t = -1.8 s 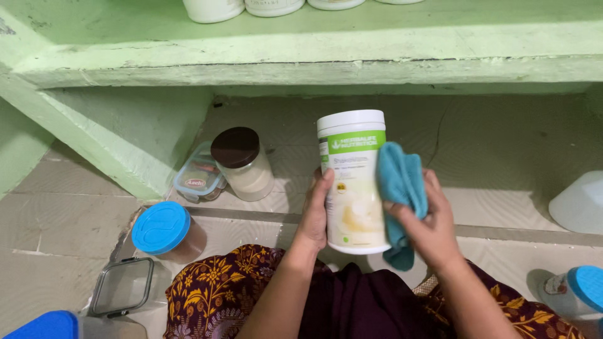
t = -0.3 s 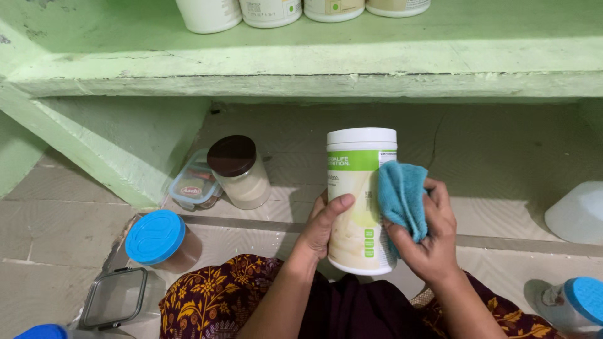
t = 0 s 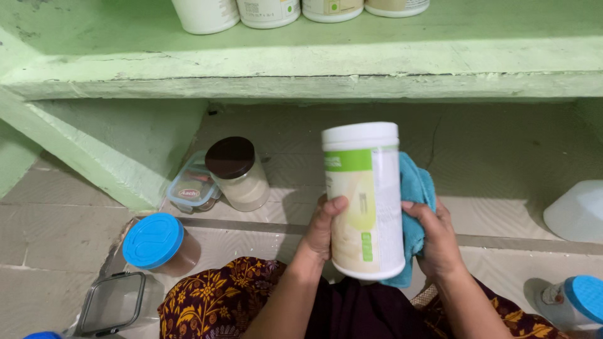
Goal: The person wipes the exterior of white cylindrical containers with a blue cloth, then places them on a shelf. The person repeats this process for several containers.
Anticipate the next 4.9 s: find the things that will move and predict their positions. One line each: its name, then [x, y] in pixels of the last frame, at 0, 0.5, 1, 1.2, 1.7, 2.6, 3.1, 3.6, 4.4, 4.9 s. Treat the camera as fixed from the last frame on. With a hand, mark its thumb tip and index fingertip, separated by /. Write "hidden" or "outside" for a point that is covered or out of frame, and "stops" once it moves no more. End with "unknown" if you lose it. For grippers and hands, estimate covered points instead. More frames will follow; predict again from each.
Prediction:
white Herbalife ShakeMate canister: [364, 201] [348, 196] [375, 210] [397, 216] [539, 150] outside outside outside outside outside
blue cloth: [416, 212] [370, 248] stops
left hand: [345, 203]/[369, 187] [346, 203]/[340, 177] [376, 231]/[364, 182] [403, 253]/[382, 180] [514, 256]/[458, 114] [515, 34]/outside [489, 27]/outside [489, 39]/outside [487, 49]/[462, 12] [488, 50]/[462, 11]
right hand: [407, 206]/[398, 190] [387, 229]/[388, 212] [390, 253]/[397, 183] [418, 269]/[422, 183] [521, 242]/[561, 135] [558, 23]/outside outside outside outside outside

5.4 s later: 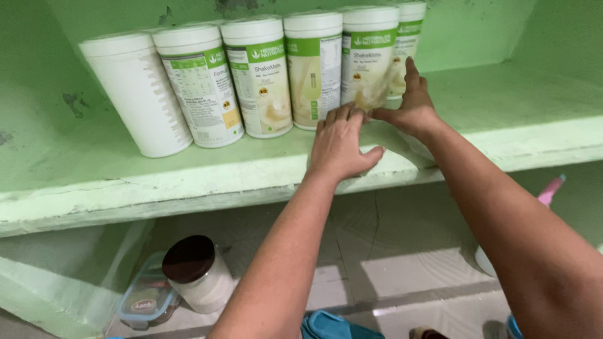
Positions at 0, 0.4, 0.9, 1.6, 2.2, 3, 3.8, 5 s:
white-lidded canister with green label: hidden hidden hidden hidden hidden outside outside [294, 272]
left hand: [379, 151]/[363, 117] [414, 195]/[410, 151] outside/[535, 285] outside outside outside outside/[457, 307] [314, 287]/[278, 246]
right hand: [371, 119]/[411, 60] [409, 172]/[418, 123] [528, 327]/[522, 264] outside outside outside outside/[479, 291] outside/[326, 314]

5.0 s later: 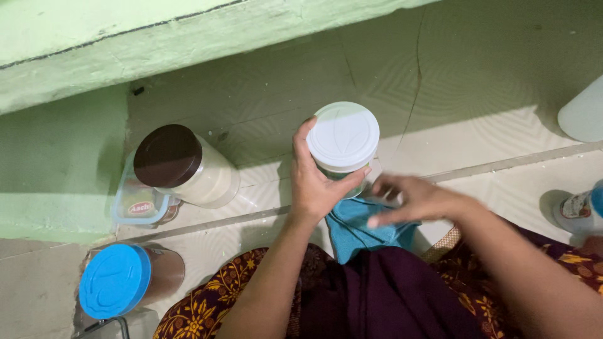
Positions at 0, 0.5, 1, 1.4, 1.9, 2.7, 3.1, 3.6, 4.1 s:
blue cloth: [366, 231] [381, 220] [337, 124] [346, 120] [339, 117] [353, 131] [363, 132] [360, 135] [340, 116]
white-lidded canister with green label: [343, 151] [340, 149] [332, 159] [335, 155] [331, 155] [337, 159] stops
right hand: [373, 228]/[373, 196] [403, 230]/[370, 200] [353, 135]/[341, 106] [350, 122]/[337, 92] [352, 136]/[340, 109] [364, 140]/[348, 107] [386, 145]/[366, 124] [381, 155]/[360, 136] [364, 135]/[340, 116]

